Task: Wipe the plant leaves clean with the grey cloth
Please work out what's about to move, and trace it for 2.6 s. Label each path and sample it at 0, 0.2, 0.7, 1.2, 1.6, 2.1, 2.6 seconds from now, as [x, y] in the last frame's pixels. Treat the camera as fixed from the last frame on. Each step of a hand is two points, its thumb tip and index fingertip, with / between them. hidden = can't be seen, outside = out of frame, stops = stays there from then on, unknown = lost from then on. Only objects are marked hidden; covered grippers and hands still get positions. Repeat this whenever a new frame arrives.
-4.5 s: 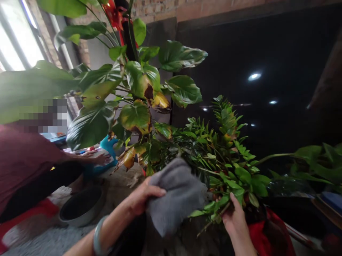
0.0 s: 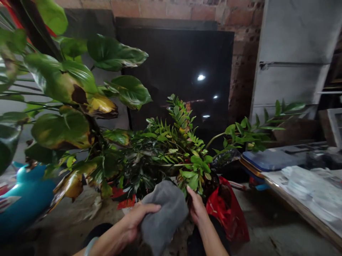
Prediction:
grey cloth: [165, 213] [155, 178] [132, 178] [118, 217] [120, 219] [109, 175] [138, 163]
plant stem with small glossy leaves: [193, 178] [190, 180] [190, 183] [187, 181] [186, 181] [188, 180] [188, 183]
left hand: [163, 201]/[162, 199] [149, 179]/[150, 171] [122, 183]/[124, 174] [104, 209]/[106, 200] [113, 217]/[116, 216] [109, 189]/[109, 185] [139, 177]/[140, 172]

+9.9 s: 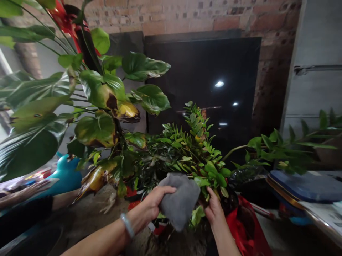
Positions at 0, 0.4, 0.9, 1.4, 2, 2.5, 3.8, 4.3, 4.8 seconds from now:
grey cloth: [180, 199] [171, 154] [163, 151] [171, 146] [159, 181] [137, 173] hidden [129, 226] [140, 204]
plant stem with small glossy leaves: [208, 183] [206, 185] [205, 185] [205, 185] [206, 187] [204, 188] stops
left hand: [177, 187]/[176, 186] [169, 161]/[167, 160] [162, 160]/[160, 158] [167, 157]/[165, 155] [155, 185]/[155, 180] [133, 182]/[131, 179] unknown

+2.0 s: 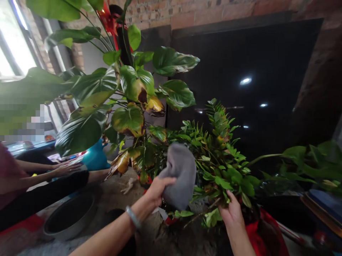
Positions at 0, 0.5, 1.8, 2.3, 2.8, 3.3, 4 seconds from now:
grey cloth: [180, 175] [159, 164] hidden [150, 210] [160, 192] [167, 200] [181, 212]
left hand: [176, 178]/[175, 173] [156, 172]/[154, 169] unknown

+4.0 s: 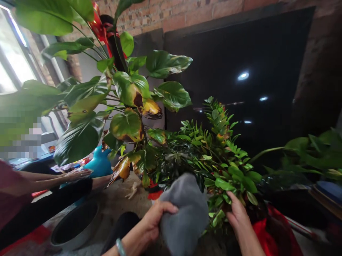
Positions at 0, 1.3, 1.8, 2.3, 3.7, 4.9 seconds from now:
grey cloth: [184, 213] [202, 177] [201, 199] [203, 230] [192, 167] [182, 216]
plant stem with small glossy leaves: [229, 188] [235, 192] [238, 190] [233, 187] [229, 189] [235, 182]
left hand: [175, 200]/[175, 194] [193, 173]/[194, 167] [193, 188]/[196, 185] [194, 222]/[199, 217] [184, 169]/[185, 163] [169, 236]/[177, 228]
right hand: [223, 190]/[224, 188] [230, 192]/[230, 191] [231, 194]/[231, 193] [229, 193]/[227, 194] [231, 191]/[229, 190] unknown

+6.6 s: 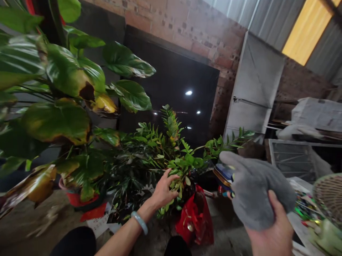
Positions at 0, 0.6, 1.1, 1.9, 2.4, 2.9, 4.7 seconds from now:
grey cloth: [255, 191] [191, 206] [173, 214] [213, 185] [203, 201] [172, 214] [133, 219]
plant stem with small glossy leaves: [181, 173] [173, 177] [173, 173] [174, 184] [170, 184] [174, 173] [176, 176]
left hand: [175, 195]/[180, 178] [149, 205]/[160, 196] [151, 209]/[160, 202] [147, 212]/[158, 203] [147, 211]/[156, 204] [145, 206]/[151, 209] [118, 206]/[121, 200]
right hand: [262, 188]/[254, 182] [197, 199]/[194, 198] [181, 205]/[178, 204] [216, 185]/[212, 185] [209, 199]/[202, 198] [179, 209]/[177, 205] [134, 219]/[139, 209]

